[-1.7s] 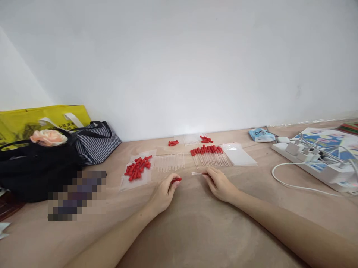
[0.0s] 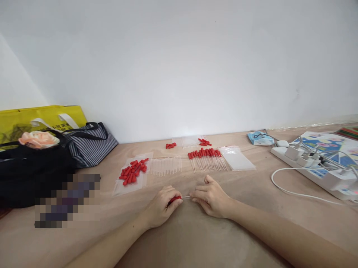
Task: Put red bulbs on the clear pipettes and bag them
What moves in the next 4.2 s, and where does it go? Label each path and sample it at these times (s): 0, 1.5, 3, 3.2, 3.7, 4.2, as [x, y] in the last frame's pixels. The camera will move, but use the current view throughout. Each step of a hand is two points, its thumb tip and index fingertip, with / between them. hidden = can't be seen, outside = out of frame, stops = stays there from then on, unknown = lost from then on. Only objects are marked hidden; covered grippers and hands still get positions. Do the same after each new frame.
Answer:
red rubber bulb: [175, 199] [173, 194] [201, 154] hidden hidden hidden
clear pipette: [189, 197] [188, 191] [203, 164] hidden hidden hidden
left hand: [182, 198]/[181, 204] [180, 196]/[181, 195] [175, 193]/[177, 190] [175, 193]/[177, 191] [176, 192]/[178, 191] [143, 166]/[139, 168]
right hand: [195, 198]/[191, 201] [195, 191]/[192, 193] [202, 163]/[201, 167] [200, 161]/[201, 162] [191, 162]/[192, 163] [182, 162]/[184, 165]

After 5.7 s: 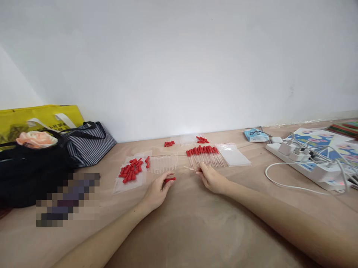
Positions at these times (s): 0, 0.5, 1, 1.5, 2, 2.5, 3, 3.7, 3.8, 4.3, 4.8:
red rubber bulb: [170, 179] [173, 183] [173, 183] [174, 192] [175, 195] [175, 192] [176, 194] [199, 150] [198, 149] hidden hidden
clear pipette: [192, 170] [187, 181] [186, 184] [186, 189] [187, 192] [186, 190] [187, 191] [201, 160] hidden hidden hidden
left hand: [172, 181]/[174, 177] [177, 185]/[179, 185] [178, 185]/[179, 187] [180, 192]/[180, 196] [182, 194]/[181, 199] [182, 192]/[181, 195] [183, 194]/[182, 201] [174, 189]/[175, 186] stops
right hand: [199, 174]/[196, 174] [195, 183]/[190, 183] [192, 189]/[190, 190] [193, 189]/[191, 191] [191, 192]/[191, 195] [192, 189]/[190, 193] [191, 190]/[190, 195] [200, 159]/[198, 156] [198, 157]/[197, 155] [193, 157]/[193, 157] [176, 158]/[179, 159]

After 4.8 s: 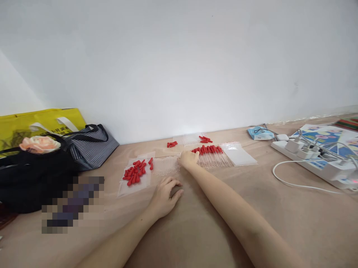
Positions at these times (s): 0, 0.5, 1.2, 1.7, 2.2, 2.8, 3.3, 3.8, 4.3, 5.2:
red rubber bulb: hidden hidden hidden [169, 173] [180, 188] [180, 181] [181, 180] [178, 185] [180, 191] [181, 194]
clear pipette: hidden hidden [207, 170] [207, 172] [205, 175] [196, 178] [192, 179] [192, 186] [193, 188] [193, 190]
left hand: [181, 191]/[183, 188] [178, 187]/[178, 186] [153, 166]/[149, 169] [165, 176]/[165, 177] [177, 190]/[178, 188] [180, 183]/[183, 184] [182, 182]/[187, 183] [183, 184]/[185, 188] [186, 190]/[187, 195] [188, 193]/[187, 195]
right hand: [180, 158]/[183, 159] [182, 158]/[185, 160] [214, 176]/[208, 171] [214, 177]/[210, 179] [213, 179]/[210, 181] [203, 179]/[201, 181] [199, 182]/[196, 183] [197, 189]/[196, 192] [199, 188]/[196, 191] [197, 191]/[195, 190]

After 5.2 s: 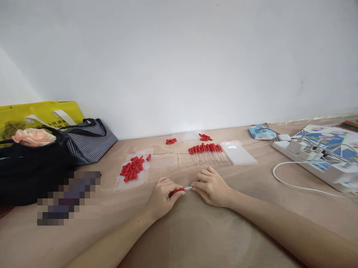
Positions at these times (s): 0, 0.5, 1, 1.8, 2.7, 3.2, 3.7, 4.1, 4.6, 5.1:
red rubber bulb: [178, 191] [199, 151] [203, 148] hidden hidden hidden hidden hidden hidden hidden
clear pipette: [190, 188] [203, 160] hidden hidden hidden hidden hidden hidden hidden hidden
red rubber bulb: hidden hidden hidden hidden [177, 186] [178, 182] [179, 183] [178, 188] [179, 194] [179, 192]
clear pipette: hidden hidden hidden hidden [198, 174] [195, 180] [191, 184] [191, 188] stops
left hand: [185, 191]/[184, 193] [177, 186]/[177, 178] [178, 187]/[179, 188] [142, 168]/[139, 168] [172, 188]/[178, 184] [180, 183]/[183, 185] [183, 184]/[186, 186] [183, 187]/[185, 191] [186, 194]/[186, 199] [187, 192]/[187, 198]
right hand: [194, 189]/[192, 188] [204, 162]/[201, 163] [202, 152]/[204, 151] [179, 160]/[181, 162] [206, 177]/[198, 176] [201, 182]/[199, 184] [198, 187]/[194, 187] [197, 190]/[194, 193] [197, 192]/[195, 196] [194, 192]/[193, 194]

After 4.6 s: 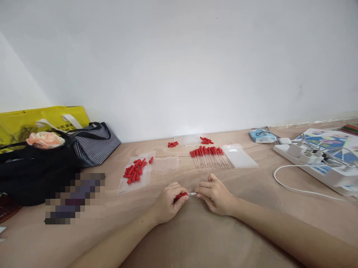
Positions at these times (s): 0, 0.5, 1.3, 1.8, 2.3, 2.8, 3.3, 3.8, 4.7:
red rubber bulb: [181, 196] [181, 194] [200, 149] hidden hidden hidden hidden hidden hidden
clear pipette: [194, 194] [192, 192] [202, 158] hidden hidden hidden hidden hidden hidden
red rubber bulb: [151, 160] [151, 160] [151, 160] [151, 160] [151, 160] [163, 167] [177, 175] [183, 184] [182, 194]
clear pipette: hidden hidden hidden hidden hidden [191, 161] [205, 167] [195, 182] [193, 193]
left hand: [188, 196]/[188, 201] [189, 194]/[189, 200] [172, 184]/[173, 185] [175, 185]/[170, 190] [144, 165]/[143, 166] [152, 158]/[149, 159] [176, 177]/[177, 175] [185, 186]/[187, 187] [189, 194]/[188, 198]
right hand: [199, 194]/[197, 198] [196, 194]/[195, 196] [201, 155]/[201, 153] [186, 160]/[187, 161] unknown

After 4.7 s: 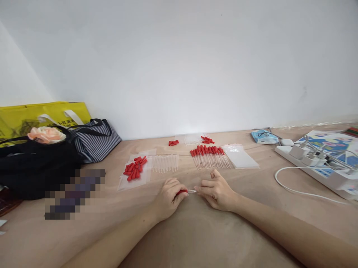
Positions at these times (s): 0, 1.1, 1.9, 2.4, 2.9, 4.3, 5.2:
red rubber bulb: [182, 192] [194, 166] [213, 150] hidden hidden hidden hidden
clear pipette: [193, 191] [205, 170] hidden hidden hidden hidden hidden
plastic bag with pile of red bulbs: [135, 170] [135, 170] [135, 170] [137, 165] [149, 166] [158, 171] [157, 172]
row of clear pipettes: [166, 163] [166, 163] [166, 163] [166, 163] [167, 163] [181, 163] [181, 163]
left hand: [188, 192]/[187, 196] [181, 186]/[183, 176] [184, 190]/[188, 185] [142, 163]/[141, 156] [157, 167]/[158, 160] [163, 179]/[161, 169] [174, 194]/[177, 189]
right hand: [200, 191]/[194, 192] [209, 174]/[204, 173] [212, 154]/[212, 152] [185, 166]/[182, 162] [164, 173]/[167, 161] [191, 162]/[193, 163] [207, 178]/[198, 173]

